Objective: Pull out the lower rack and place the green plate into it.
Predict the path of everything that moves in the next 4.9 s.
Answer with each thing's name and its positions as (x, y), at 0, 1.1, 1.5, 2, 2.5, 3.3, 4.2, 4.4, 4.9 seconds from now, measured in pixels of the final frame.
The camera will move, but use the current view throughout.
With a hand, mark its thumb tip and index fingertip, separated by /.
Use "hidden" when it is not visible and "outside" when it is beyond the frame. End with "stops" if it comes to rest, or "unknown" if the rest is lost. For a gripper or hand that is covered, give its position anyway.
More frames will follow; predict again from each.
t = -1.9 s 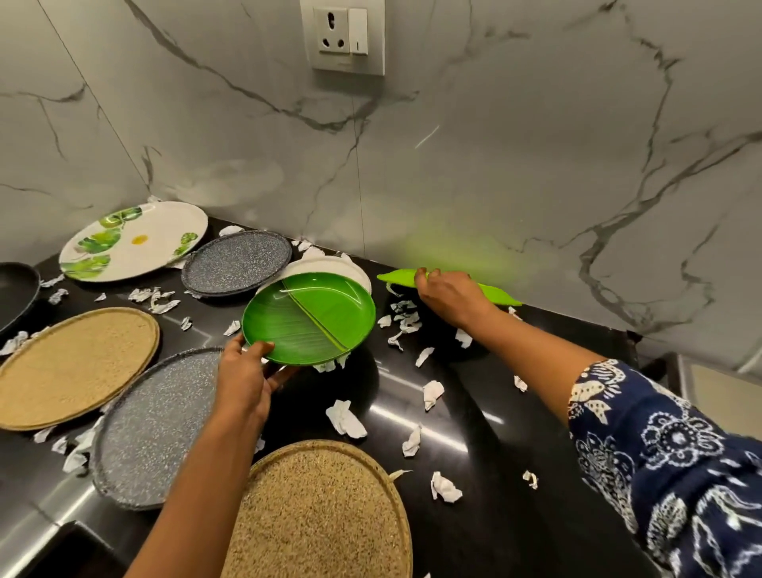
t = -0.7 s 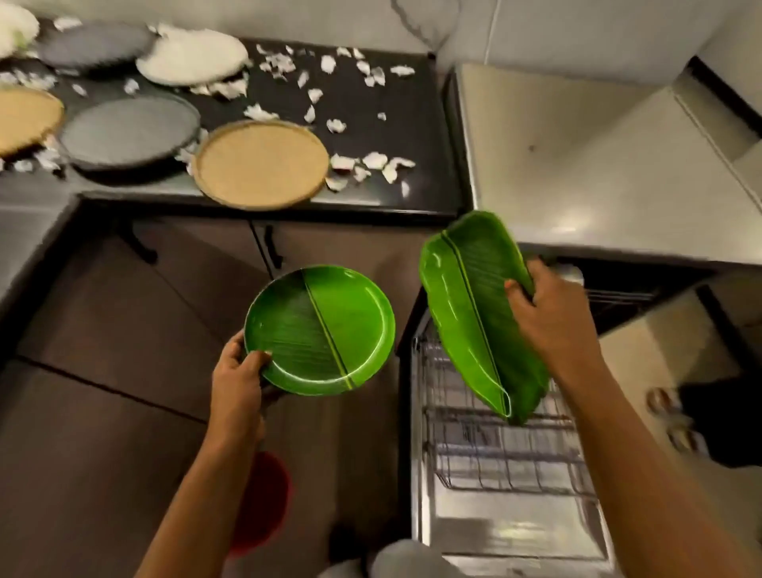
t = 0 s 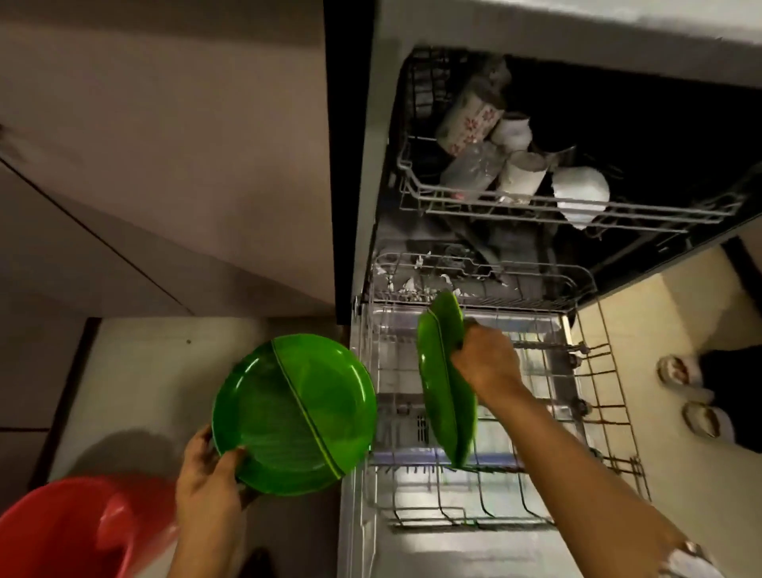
round green plate: (294, 414) (285, 354) (289, 359) (322, 387) (448, 454) (410, 428) (390, 450) stops
green leaf-shaped plate: (445, 377) (390, 309) (395, 317) stops
left hand: (240, 446)/(229, 414) (246, 378)/(236, 350) (247, 382)/(242, 353) (274, 405)/(271, 375) (357, 470)/(349, 441) (363, 464)/(364, 433) (376, 419)/(379, 403) (380, 437)/(381, 421) (377, 452)/(377, 438)
right hand: (462, 345)/(466, 334) (383, 303)/(398, 270) (376, 294)/(402, 294) (395, 324)/(393, 327) (481, 452)/(478, 433) (413, 458)/(433, 419) (428, 481)/(433, 449) (430, 513)/(438, 498) (457, 555)/(465, 521)

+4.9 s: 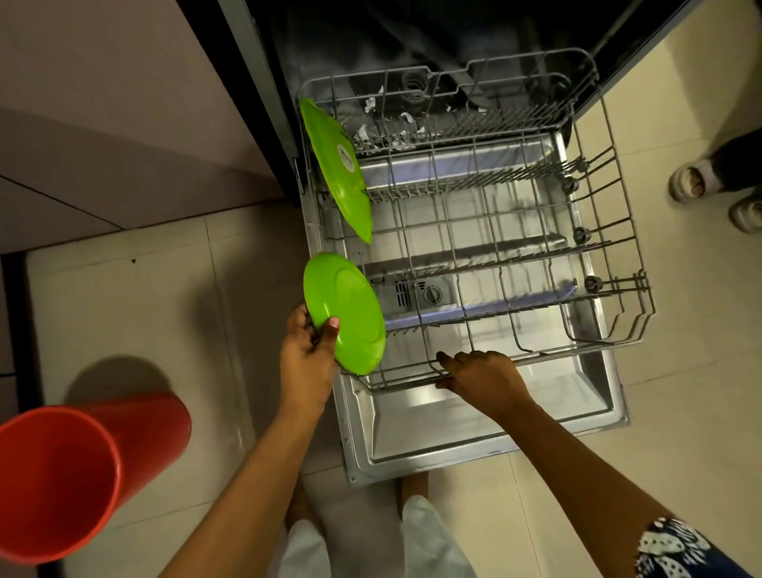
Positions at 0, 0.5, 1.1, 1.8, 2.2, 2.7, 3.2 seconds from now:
round green plate: (344, 312) (347, 309) (346, 316) (353, 327) (362, 315) stops
left hand: (333, 318)/(328, 302) (332, 326)/(329, 307) (341, 334)/(317, 322) (356, 362)/(349, 352) (370, 344)/(361, 333) (362, 335)/(339, 331) (368, 355)/(347, 345)
right hand: (450, 402)/(454, 370) (447, 400)/(453, 370) (435, 374)/(436, 343) (432, 373)/(435, 344) (432, 373)/(435, 346) (438, 390)/(445, 364) (436, 378)/(443, 350)

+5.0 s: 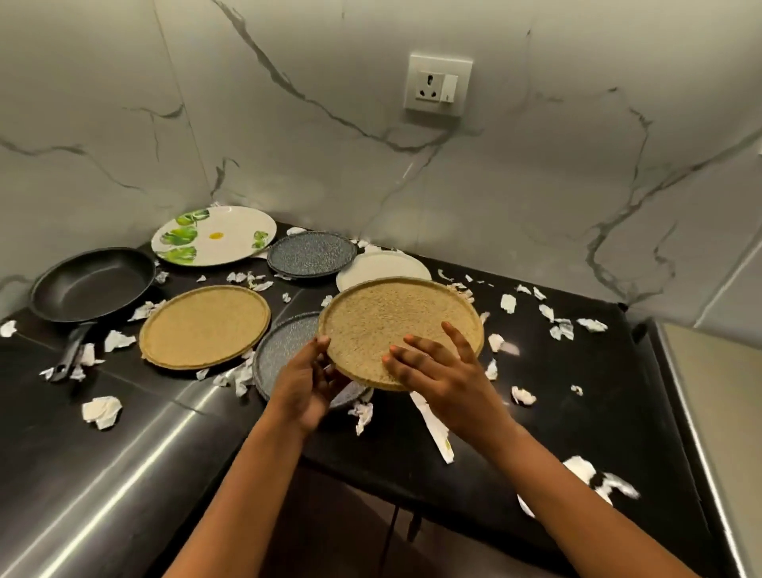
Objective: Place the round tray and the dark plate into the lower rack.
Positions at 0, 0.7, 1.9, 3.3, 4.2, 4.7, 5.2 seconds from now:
tan speckled round tray: (400, 331) (177, 346) (116, 494) outside outside outside outside
dark grey speckled plate: (292, 355) (315, 361) (396, 461) outside outside outside outside
left hand: (328, 339)/(338, 339) (145, 398)/(130, 385) (34, 560)/outside outside outside outside outside
right hand: (413, 373)/(388, 355) (361, 336)/(372, 327) (462, 410)/(452, 405) outside outside outside outside

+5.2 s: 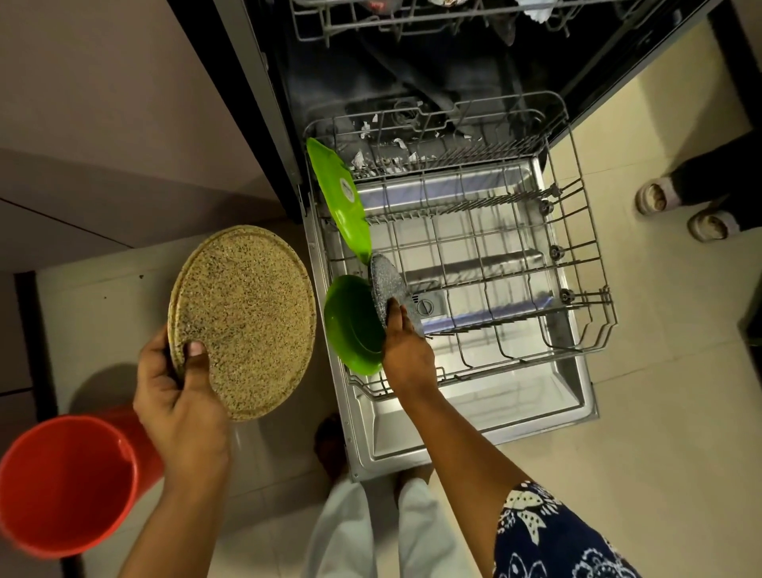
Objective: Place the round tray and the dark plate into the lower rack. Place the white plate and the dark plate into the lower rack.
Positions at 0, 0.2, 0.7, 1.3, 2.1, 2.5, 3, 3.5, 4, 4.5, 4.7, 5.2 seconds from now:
tan speckled round tray: (243, 322) (244, 320) (255, 313) (476, 292) (467, 305) (457, 308) (459, 310) (458, 323) stops
dark grey speckled plate: (392, 298) (394, 293) (390, 297) (392, 303) (396, 313) (394, 313) (395, 313) (411, 324) stops
left hand: (195, 343)/(183, 321) (197, 339)/(186, 318) (197, 336)/(189, 313) (380, 328)/(360, 300) (402, 343)/(384, 318) (399, 343)/(381, 320) (403, 348)/(383, 327) (330, 328)/(320, 306) unknown
right hand: (401, 336)/(399, 294) (400, 331)/(401, 292) (374, 351)/(402, 304) (531, 298)/(531, 288) (478, 321)/(483, 296) (475, 301)/(473, 291) (471, 299)/(478, 286) (468, 303)/(459, 268) unknown

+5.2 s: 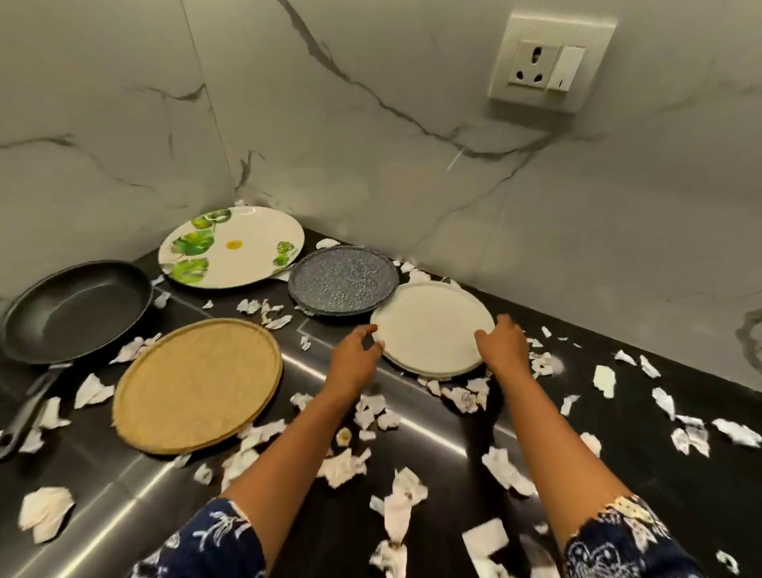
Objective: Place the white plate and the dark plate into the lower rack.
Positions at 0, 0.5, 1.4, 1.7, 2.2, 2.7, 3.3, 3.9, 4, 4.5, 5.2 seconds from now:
white plate: (432, 328) (443, 328) (218, 320) (177, 326) outside hidden hidden outside outside outside outside
dark grey speckled plate: (343, 280) (343, 280) (341, 276) (381, 276) outside hidden hidden outside outside outside outside
left hand: (381, 342)/(376, 327) (381, 320)/(375, 306) (171, 339)/(154, 326) (94, 362)/(90, 346) unknown
right hand: (479, 334)/(500, 322) (507, 329)/(500, 323) (367, 293)/(377, 296) (404, 300)/(409, 291) outside unknown

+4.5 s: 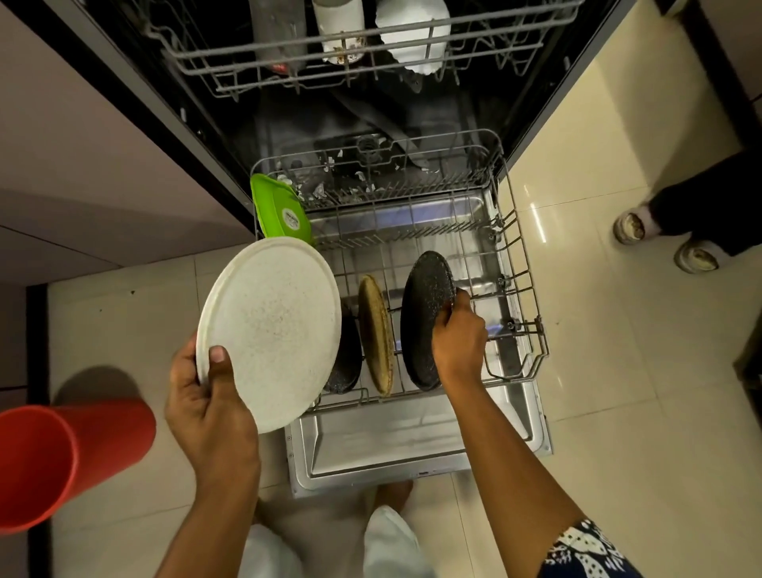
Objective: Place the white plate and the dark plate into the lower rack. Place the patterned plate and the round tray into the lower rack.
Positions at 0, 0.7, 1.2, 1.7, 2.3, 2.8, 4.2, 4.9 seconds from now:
white plate: (269, 333) (312, 345) (512, 311) (507, 321) (462, 318) (460, 324) hidden hidden
dark grey speckled plate: (427, 318) (428, 337) (428, 337) (428, 337) (428, 337) (428, 337) hidden hidden
left hand: (215, 347)/(214, 338) (244, 351)/(252, 347) (403, 341)/(383, 306) (403, 346)/(386, 297) (403, 349)/(393, 298) (405, 350)/(389, 302) outside unknown
right hand: (450, 306)/(454, 296) (417, 313)/(431, 288) (590, 321)/(586, 317) (546, 322)/(554, 309) (483, 315)/(490, 290) (476, 300)/(484, 293) unknown

